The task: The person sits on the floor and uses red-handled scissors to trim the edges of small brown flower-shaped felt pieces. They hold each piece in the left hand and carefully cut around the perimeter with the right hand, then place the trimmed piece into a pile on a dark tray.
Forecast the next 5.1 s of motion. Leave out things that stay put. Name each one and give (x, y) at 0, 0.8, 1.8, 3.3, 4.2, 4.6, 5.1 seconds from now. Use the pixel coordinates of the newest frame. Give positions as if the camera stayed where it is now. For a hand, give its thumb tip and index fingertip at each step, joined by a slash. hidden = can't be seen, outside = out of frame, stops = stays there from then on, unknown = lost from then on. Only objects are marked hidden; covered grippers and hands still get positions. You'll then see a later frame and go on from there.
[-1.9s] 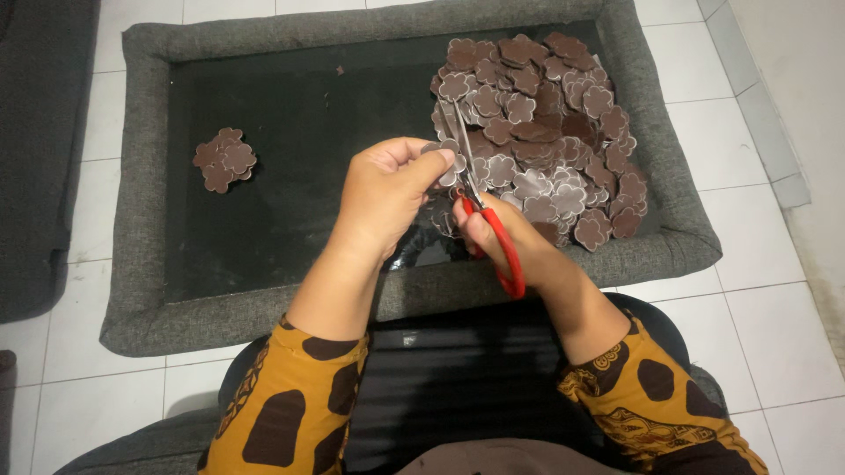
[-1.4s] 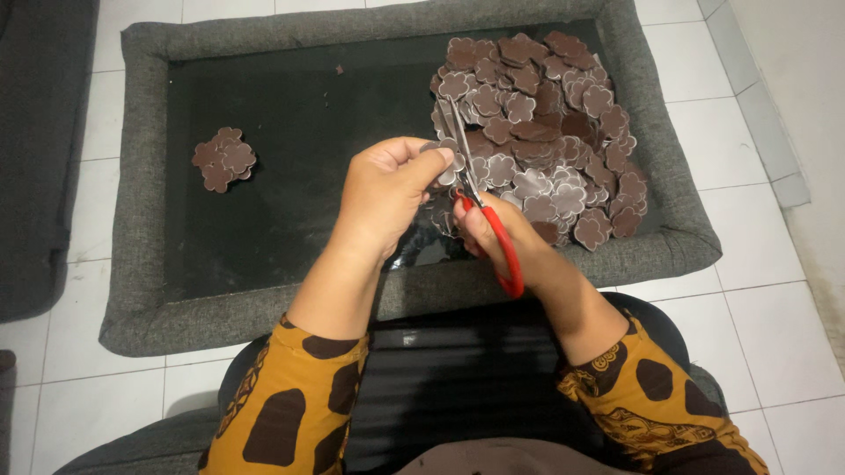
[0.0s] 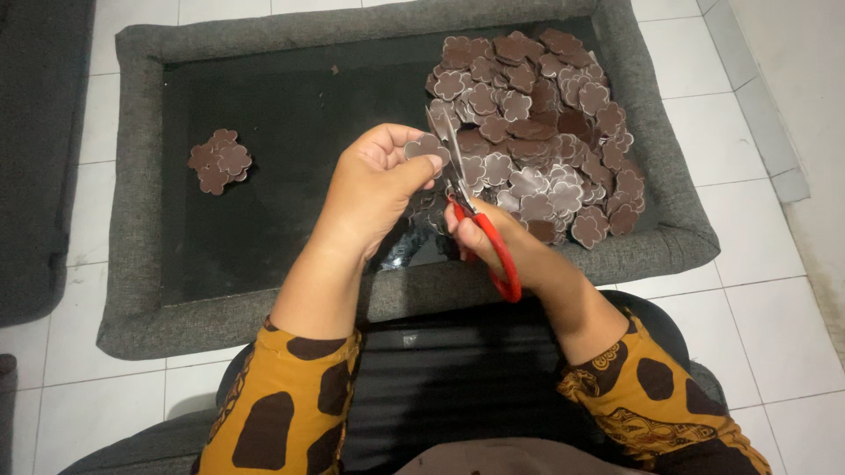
brown flower-shaped felt piece: (426, 154) (428, 161) (433, 158) (447, 163) (458, 175) stops
left hand: (438, 158)/(436, 142) (434, 171)/(415, 146) (438, 164)/(415, 148) (451, 168)/(447, 164) (461, 180)/(451, 180) (463, 177)/(452, 177) (461, 173)/(449, 175)
right hand: (459, 224)/(453, 231) (460, 243)/(452, 243) (462, 236)/(461, 240) (476, 234)/(456, 232) (477, 229)/(460, 230) (466, 224)/(446, 209) (465, 214)/(457, 221)

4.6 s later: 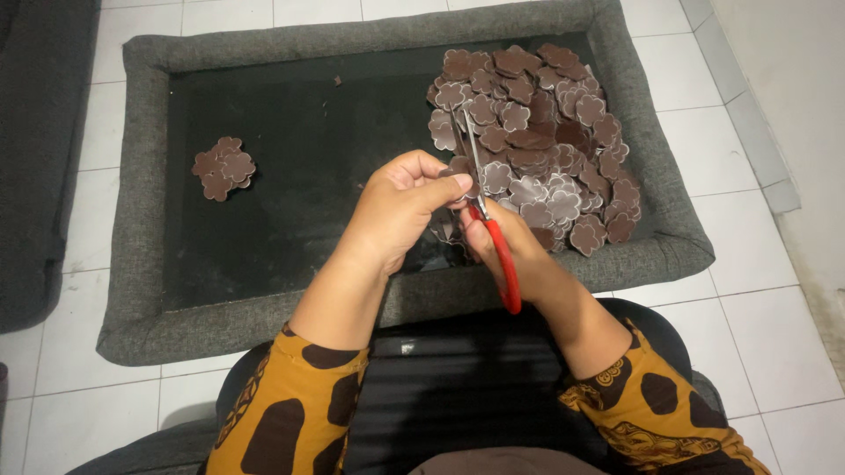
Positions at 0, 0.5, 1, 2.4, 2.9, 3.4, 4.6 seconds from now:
brown flower-shaped felt piece: (459, 177) (458, 175) (446, 173) (435, 160) (441, 155) (443, 150) (434, 147)
left hand: (465, 181)/(454, 181) (464, 176)/(451, 179) (442, 175)/(441, 166) (445, 164)/(439, 162) (450, 160)/(446, 159) (453, 155)/(448, 153) (442, 155)/(442, 155)
right hand: (469, 229)/(448, 214) (468, 218)/(459, 227) (478, 215)/(468, 231) (467, 235)/(455, 235) (469, 219)/(460, 236) (475, 217)/(464, 232) (468, 224)/(470, 238)

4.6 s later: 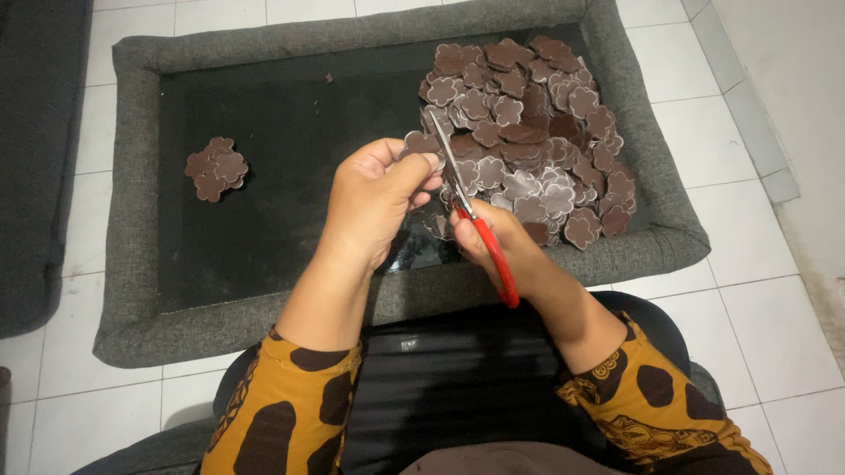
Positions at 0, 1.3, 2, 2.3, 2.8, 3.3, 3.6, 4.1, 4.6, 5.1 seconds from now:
brown flower-shaped felt piece: (422, 150) (421, 158) (417, 160) (420, 156) (426, 157) (423, 164) (419, 169) (418, 169) (417, 165) (428, 168)
left hand: (431, 158)/(431, 158) (434, 167)/(430, 158) (431, 170)/(425, 160) (430, 164)/(426, 156) (437, 168)/(431, 158) (432, 174)/(418, 156) (427, 177)/(413, 157) (427, 181)/(403, 154) (424, 173)/(400, 151) (433, 177)/(422, 166)
right hand: (458, 226)/(461, 239) (458, 242)/(455, 239) (453, 238)/(459, 244) (454, 235)/(456, 245) (459, 238)/(460, 244) (458, 242)/(463, 249) (456, 245)/(463, 253) (453, 254)/(463, 252) (450, 241)/(460, 246) (455, 257)/(453, 245)

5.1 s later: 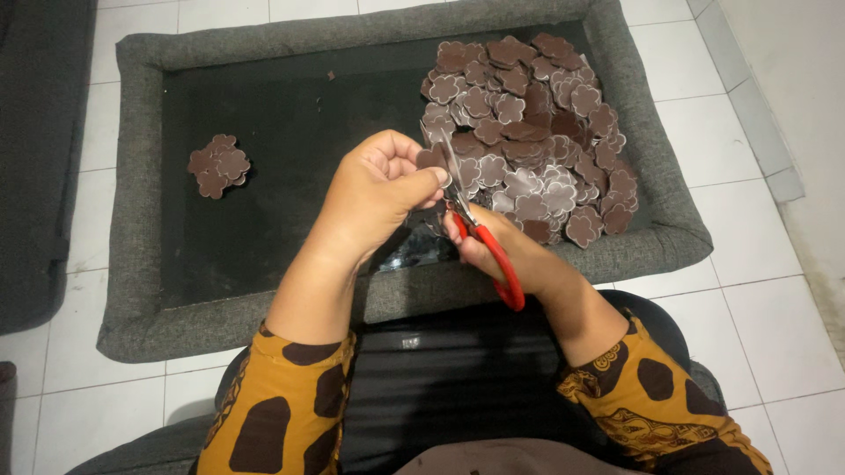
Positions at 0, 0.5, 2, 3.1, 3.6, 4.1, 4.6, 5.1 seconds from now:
brown flower-shaped felt piece: (434, 164) (444, 169) (451, 171) (450, 176) (446, 179) (443, 187) stops
left hand: (439, 172)/(429, 162) (448, 176)/(444, 176) (451, 170)/(446, 171) (446, 168)/(444, 164) (444, 168)/(443, 165) (440, 174)/(439, 171) (443, 177)/(445, 176) (441, 175)/(442, 177)
right hand: (461, 251)/(457, 239) (472, 242)/(455, 234) (463, 222)/(460, 226) (464, 229)/(464, 229) (465, 226)/(469, 232) (464, 234)/(468, 239) (464, 245)/(468, 243) (466, 244)/(465, 246)

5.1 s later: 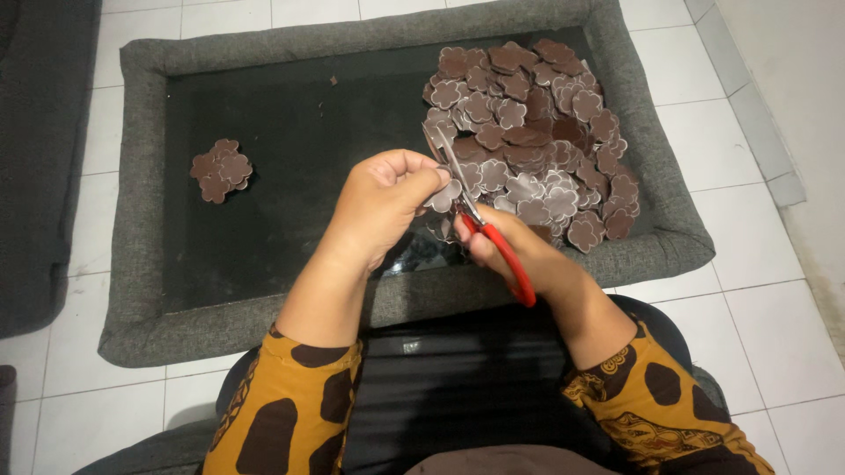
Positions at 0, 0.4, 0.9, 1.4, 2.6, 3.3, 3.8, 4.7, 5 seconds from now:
brown flower-shaped felt piece: (442, 190) (443, 190) (441, 191) (440, 190) (431, 187) (427, 179) (426, 176) (430, 172) (424, 176)
left hand: (443, 174)/(445, 176) (444, 172)/(444, 176) (441, 172)/(441, 177) (440, 171)/(442, 175) (432, 166)/(434, 170) (431, 165)/(429, 154) (432, 163)/(420, 149) (434, 156)/(421, 145) (429, 162)/(414, 148)
right hand: (470, 244)/(469, 246) (468, 247)/(467, 242) (461, 241)/(467, 245) (465, 242)/(462, 244) (462, 232)/(470, 242) (460, 235)/(462, 243) (458, 234)/(460, 241) (464, 222)/(453, 239) (467, 226)/(460, 248)

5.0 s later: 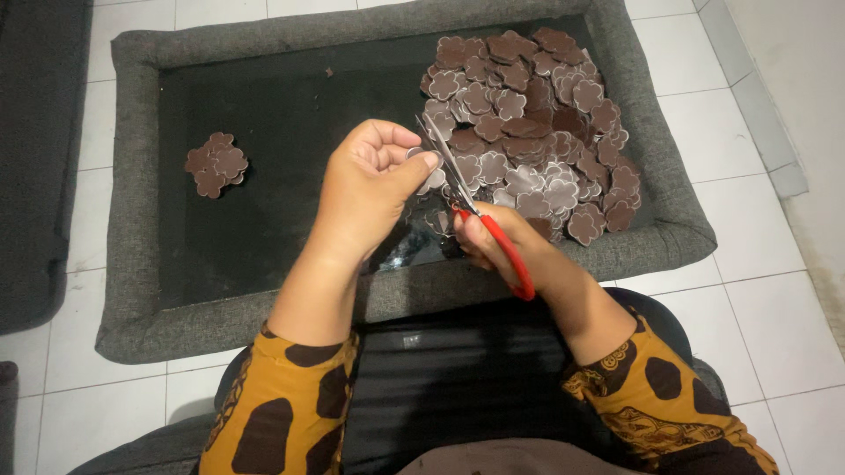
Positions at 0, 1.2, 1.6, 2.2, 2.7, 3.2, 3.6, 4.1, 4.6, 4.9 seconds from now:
red-handled scissors: (471, 206) (476, 201) (475, 201) (470, 199) (491, 177) (502, 175) (527, 175) (545, 165) (499, 199) (466, 203)
brown flower-shaped felt piece: (426, 170) (426, 154) (425, 154) (417, 148) (433, 144) (447, 119) (456, 114) (441, 112) (440, 139) (422, 128)
left hand: (431, 157)/(417, 143) (441, 155)/(445, 156) (441, 157)/(445, 160) (430, 154)/(434, 153) (421, 149)/(445, 142) (455, 132)/(458, 132) (448, 120)/(463, 125) (451, 127)/(459, 127) (441, 159)/(443, 150) (423, 146)/(423, 144)
right hand: (468, 219)/(462, 242) (466, 219)/(463, 230) (469, 216)/(463, 231) (466, 211)/(462, 235) (485, 192)/(474, 204) (489, 193)/(483, 206) (520, 185)/(499, 202) (533, 168)/(510, 190) (485, 217)/(472, 226) (463, 231)/(434, 237)

